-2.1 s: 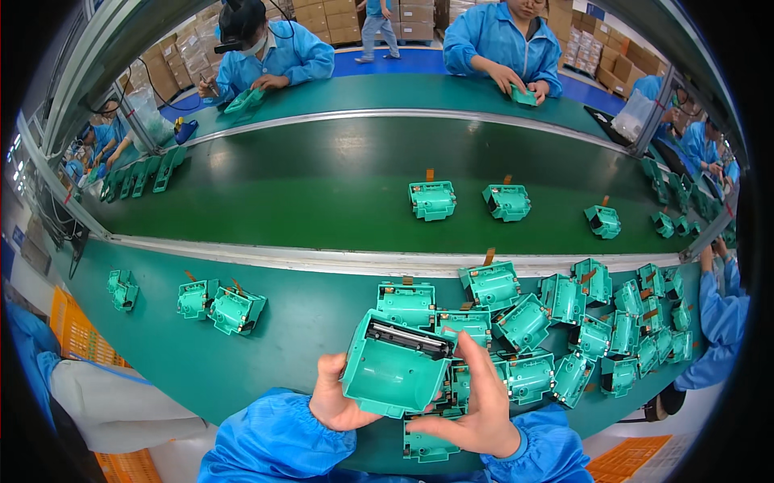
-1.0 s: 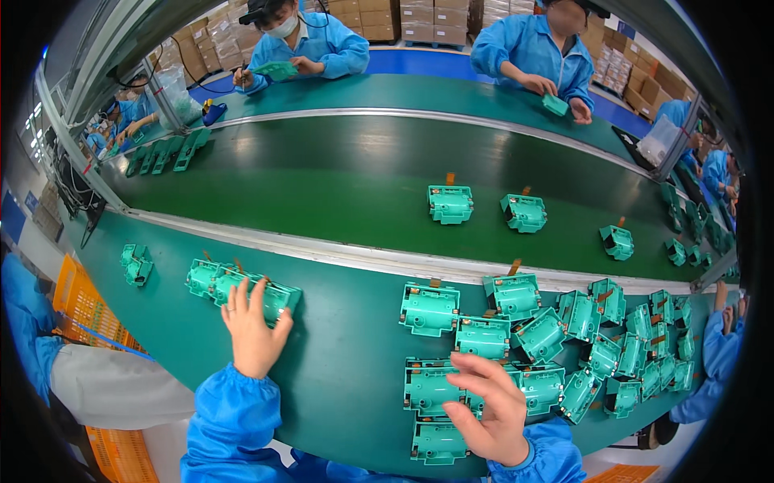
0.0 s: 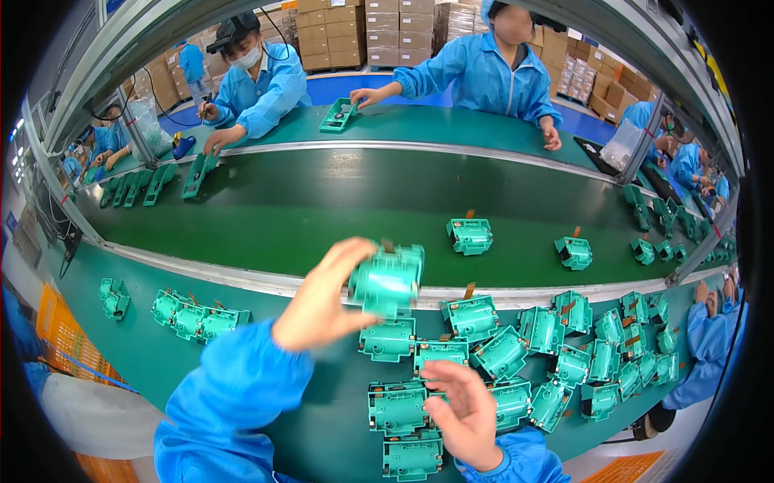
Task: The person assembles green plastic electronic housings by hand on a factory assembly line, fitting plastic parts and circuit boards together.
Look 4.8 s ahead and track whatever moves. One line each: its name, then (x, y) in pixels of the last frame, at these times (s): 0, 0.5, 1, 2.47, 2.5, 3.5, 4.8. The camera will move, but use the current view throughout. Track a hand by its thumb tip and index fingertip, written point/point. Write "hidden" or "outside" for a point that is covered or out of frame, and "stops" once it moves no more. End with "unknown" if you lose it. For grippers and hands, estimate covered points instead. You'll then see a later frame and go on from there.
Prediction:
green plastic housing: (387, 280) (396, 384) (394, 369) (303, 346) (305, 346) (213, 327) (213, 327)
green plastic housing: (387, 338) (387, 338) (387, 338) (387, 338) (387, 338) (378, 336) (394, 386)
left hand: (375, 315)/(374, 251) (389, 416)/(381, 352) (397, 422)/(363, 340) (291, 353)/(317, 326) (301, 359)/(302, 323) (380, 366)/(375, 308) (388, 420)/(394, 361)
right hand: (425, 403)/(433, 368) (432, 396)/(419, 366) (436, 392)/(417, 368) (407, 428)/(426, 375) (409, 428)/(426, 377) (438, 399)/(443, 371) (439, 388)/(415, 358)

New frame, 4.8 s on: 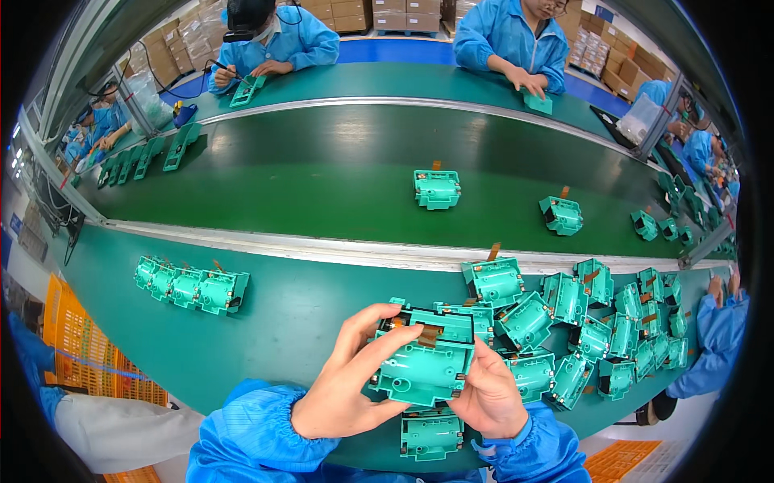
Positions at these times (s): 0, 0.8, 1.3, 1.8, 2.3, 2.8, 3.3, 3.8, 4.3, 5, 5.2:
green plastic housing: (422, 357) (406, 338) (408, 358) (373, 319) (254, 294) stops
green plastic housing: (437, 188) (437, 188) (437, 188) (437, 188) (437, 188) (403, 189) (442, 357) (434, 351) (442, 345) (410, 353) (391, 334)
left hand: (409, 396)/(420, 329) (352, 349)/(406, 318) (351, 349)/(414, 332) (313, 318)/(394, 309) (289, 301)/(262, 252) (395, 221)/(388, 174) (404, 387)/(417, 319) (418, 389)/(411, 311) (422, 387)/(413, 318) (360, 334)/(424, 330) (352, 324)/(417, 324)
right hand: (467, 359)/(439, 326) (463, 394)/(489, 337) (419, 421)/(467, 335) (426, 409)/(454, 339) (429, 405)/(441, 360) (444, 396)/(449, 362) (463, 362)/(448, 327) (473, 356)/(451, 332) (456, 374)/(440, 353) (415, 415)/(468, 332) (417, 414)/(457, 337)

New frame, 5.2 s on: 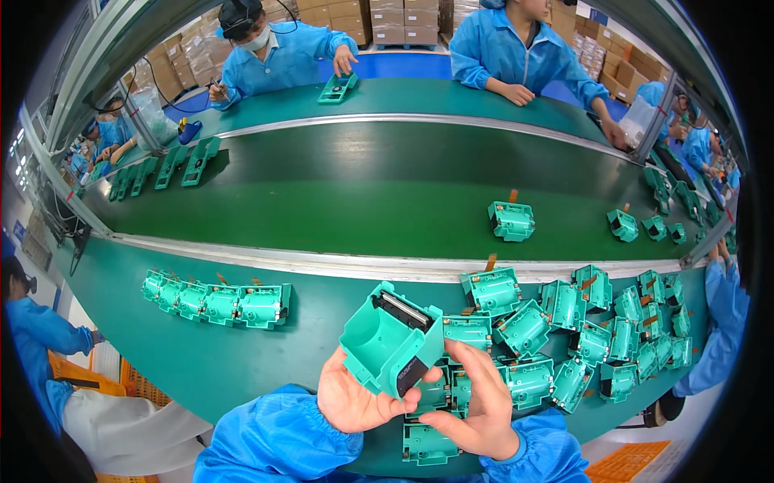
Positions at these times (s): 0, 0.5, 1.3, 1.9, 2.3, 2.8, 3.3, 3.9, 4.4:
green plastic housing: (392, 341) (316, 313) (272, 301) stops
green plastic housing: (419, 390) (419, 390) (418, 387) (438, 361) (441, 344) (439, 345) (411, 353) (348, 344) (220, 345)
left hand: (357, 335)/(418, 334) (336, 330)/(317, 293) (402, 419)/(406, 357) (409, 401)/(402, 319) (438, 395)/(412, 322) (432, 384)/(414, 319) (356, 336)/(425, 332) (349, 371)/(333, 325) (296, 343)/(264, 293)
right hand: (419, 419)/(456, 345) (435, 411)/(459, 357) (469, 384)/(486, 349) (469, 366)/(451, 345) (452, 372)/(449, 351) (453, 370)/(441, 349) (415, 407)/(469, 332) (429, 400)/(462, 340) (426, 399)/(439, 361)

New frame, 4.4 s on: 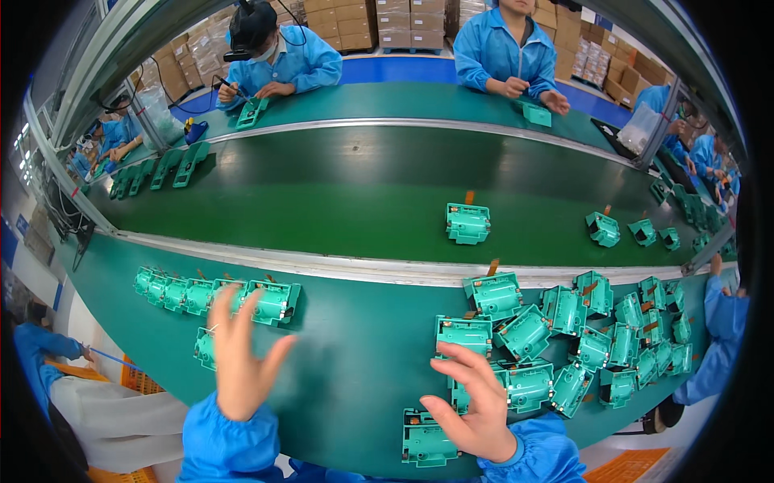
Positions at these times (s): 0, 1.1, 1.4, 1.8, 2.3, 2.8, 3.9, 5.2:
green plastic housing: (468, 222) (428, 359) (422, 359) (420, 355) (429, 340) (413, 358) (250, 347) (250, 347)
green plastic housing: (431, 440) (431, 440) (431, 440) (431, 440) (431, 440) (431, 440) (431, 440) (426, 348)
left hand: (296, 343)/(264, 293) (413, 399)/(409, 339) (413, 400)/(411, 342) (407, 396)/(407, 341) (424, 409)/(392, 316) (354, 337)/(415, 342) (315, 392)/(281, 344) (420, 404)/(405, 320)
right hand: (424, 401)/(437, 363) (463, 369)/(443, 344) (469, 362)/(443, 343) (466, 358)/(436, 338) (441, 390)/(438, 358) (411, 417)/(473, 330) (458, 384)/(478, 341) (449, 371)/(437, 345)

